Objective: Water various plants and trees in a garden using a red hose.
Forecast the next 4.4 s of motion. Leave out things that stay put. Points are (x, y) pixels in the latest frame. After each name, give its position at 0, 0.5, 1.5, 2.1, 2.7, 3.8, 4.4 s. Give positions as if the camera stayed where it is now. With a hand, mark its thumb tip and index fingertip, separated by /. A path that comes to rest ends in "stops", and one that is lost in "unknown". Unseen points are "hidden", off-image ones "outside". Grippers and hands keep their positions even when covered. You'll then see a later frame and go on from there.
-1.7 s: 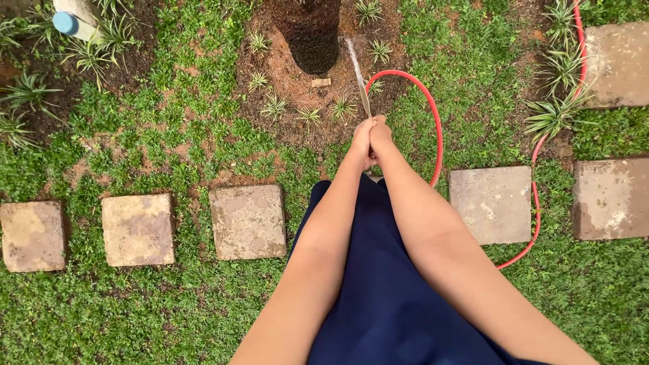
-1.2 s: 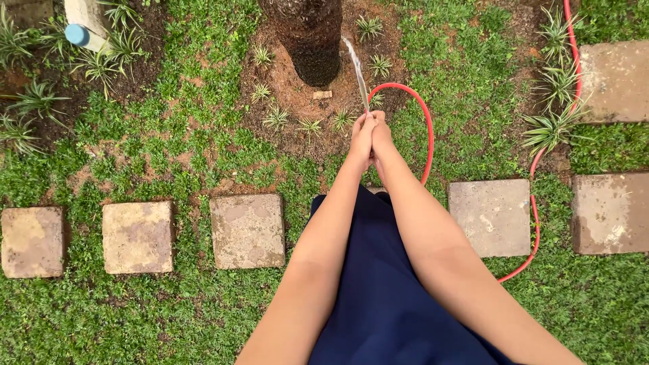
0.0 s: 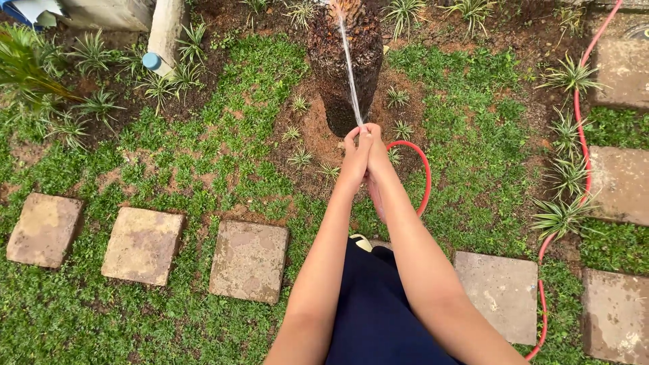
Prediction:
red garden hose: (427, 172) (447, 181) (444, 157) (432, 154) (441, 199) (431, 178) (371, 215)
left hand: (366, 132)/(360, 128) (388, 144)/(383, 145) (384, 160)/(381, 168) (367, 168)/(372, 173) (391, 213)/(385, 211) (341, 236)/(351, 236) (245, 286)/(264, 286)
right hand: (366, 127)/(360, 130) (389, 142)/(382, 146) (385, 159)/(375, 169) (364, 170)/(361, 184) (409, 213)/(412, 216) (343, 221)/(348, 222) (233, 272)/(237, 264)

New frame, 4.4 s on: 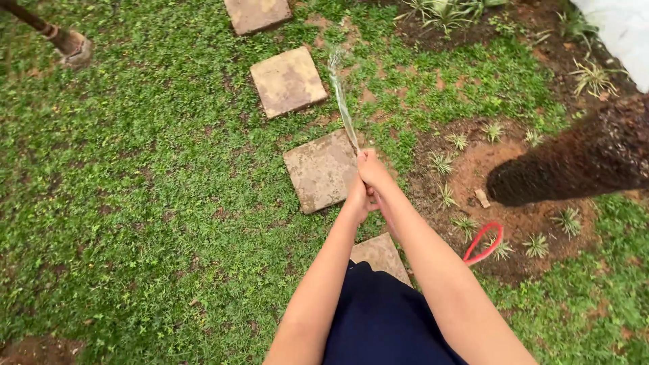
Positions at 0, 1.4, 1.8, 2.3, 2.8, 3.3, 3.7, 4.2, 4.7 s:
red garden hose: (497, 241) (252, 99) (254, 103) (226, 105) (226, 113) (224, 114) (231, 112) (235, 106) (229, 103)
left hand: (360, 168)/(369, 183) (164, 79)/(184, 72) (176, 112)/(194, 99) (162, 131)/(175, 115) (169, 141)/(182, 125) (168, 137)/(181, 123) (168, 110)/(183, 126) (174, 89)/(185, 102) (171, 98)/(178, 113)
right hand: (360, 152)/(363, 152) (156, 83)/(164, 89) (170, 122)/(174, 124) (150, 139)/(155, 142) (163, 152)/(167, 155) (158, 137)/(161, 139) (171, 127)/(171, 125) (174, 101)/(177, 100) (166, 111)/(169, 111)

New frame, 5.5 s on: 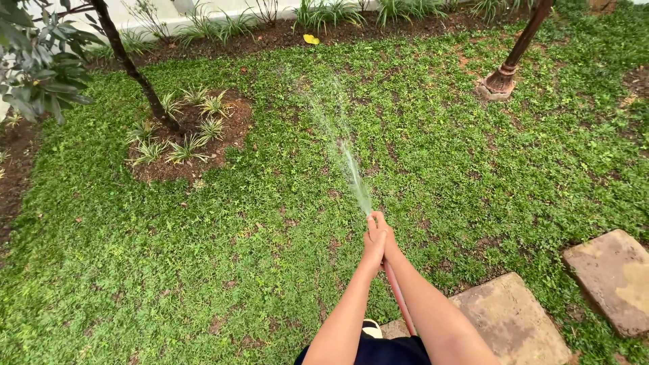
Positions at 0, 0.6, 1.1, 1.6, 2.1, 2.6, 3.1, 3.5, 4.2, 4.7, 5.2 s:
red garden hose: (398, 296) (412, 299) (418, 305) (407, 300) (394, 300) (384, 295) (384, 298) (388, 299) (388, 301) (423, 321) (436, 332)
left hand: (385, 227)/(374, 227) (419, 230)/(407, 227) (431, 235)/(423, 232) (396, 229)/(386, 232) (362, 231)/(356, 239) (340, 235)/(335, 236) (344, 238)/(341, 246) (348, 235)/(352, 241) (352, 236)/(358, 239) (418, 247)/(418, 252) (442, 256)/(436, 261)
right hand: (368, 217)/(371, 214) (410, 216)/(413, 216) (425, 219)/(427, 221) (386, 219)/(389, 217) (352, 227)/(356, 225) (331, 233)/(334, 230) (335, 234)/(337, 232) (343, 233)/(345, 230) (345, 233)/(348, 231) (410, 242)/(415, 241) (430, 253)/(436, 252)

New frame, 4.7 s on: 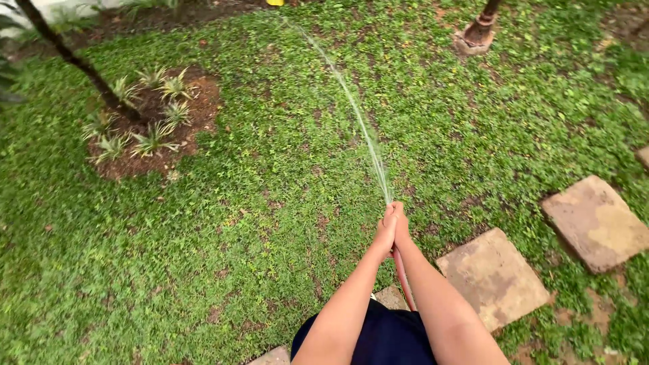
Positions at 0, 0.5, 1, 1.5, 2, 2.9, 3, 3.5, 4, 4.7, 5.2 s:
red garden hose: (403, 279) (414, 286) (400, 264) (406, 270) (436, 287) (212, 335) (208, 333) (426, 279) (202, 333) outside outside
left hand: (392, 212)/(393, 216) (415, 218)/(411, 222) (376, 207)/(371, 224) (392, 212)/(387, 220) (449, 228)/(442, 234) (338, 214)/(338, 211) (331, 215)/(330, 210) (322, 218)/(326, 213) (328, 223)/(332, 218) (357, 229)/(363, 226) (392, 246)/(398, 244)
right hand: (385, 207)/(390, 206) (405, 215)/(411, 214) (366, 212)/(368, 213) (381, 210)/(385, 208) (442, 220)/(445, 222) (381, 228)/(384, 227) (388, 221)/(392, 221) (437, 212)/(439, 217) (383, 231)/(387, 234) (507, 285)/(512, 288) (517, 310)/(518, 317)

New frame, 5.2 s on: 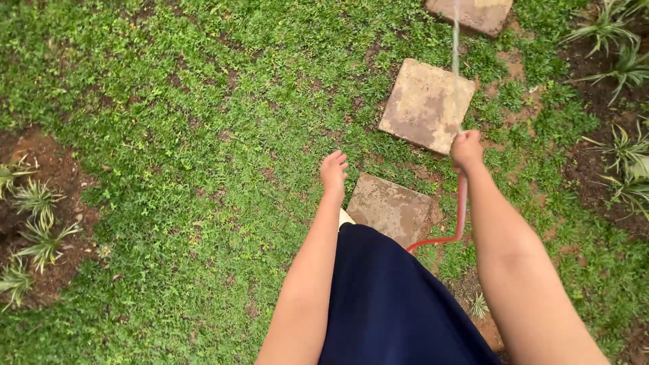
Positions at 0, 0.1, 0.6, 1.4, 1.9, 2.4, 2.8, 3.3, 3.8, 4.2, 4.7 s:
red garden hose: (460, 218) (432, 240) (435, 246) (443, 234) (467, 236) (466, 243) (447, 258) (456, 235) (398, 229) (373, 160) (317, 203)
left hand: (335, 157)/(339, 151) (341, 156)/(347, 150) (347, 159)/(354, 155) (372, 144)/(379, 140) (446, 138)/(453, 137) (378, 133)/(381, 128) (337, 149)/(338, 142) (291, 172)/(295, 161) (247, 211)/(247, 203) (228, 277)/(227, 267) (198, 299)/(198, 286)
right hand: (461, 130)/(465, 134) (440, 139)/(445, 142) (496, 172)/(503, 173) (514, 201)/(520, 204) (518, 205)/(519, 205) (547, 111)/(549, 111) (421, 145)/(424, 143) (474, 92)/(478, 90) (311, 177)/(312, 170) (280, 95)/(287, 90) (187, 195)/(193, 186)

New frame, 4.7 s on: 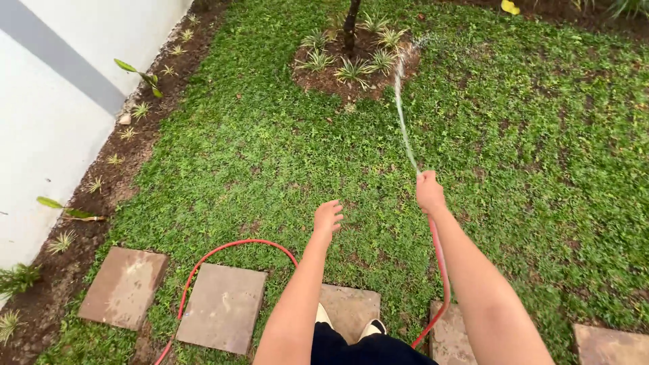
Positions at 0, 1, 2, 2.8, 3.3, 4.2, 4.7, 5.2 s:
red garden hose: (445, 284) (407, 238) (390, 214) (385, 279) (369, 273) (361, 290) (363, 299) (353, 302)
left hand: (332, 200)/(337, 197) (264, 206)/(269, 200) (244, 214)/(250, 207) (224, 234)/(229, 228) (202, 271)/(207, 261) (212, 290)/(217, 279) (217, 287)/(222, 277) (229, 282)/(235, 273)
right hand: (421, 174)/(425, 175) (339, 145)/(344, 146) (341, 118)/(346, 120) (298, 181)/(305, 182) (286, 201)/(292, 199) (300, 227)/(305, 224) (306, 234)/(311, 232) (316, 249)/(321, 246)

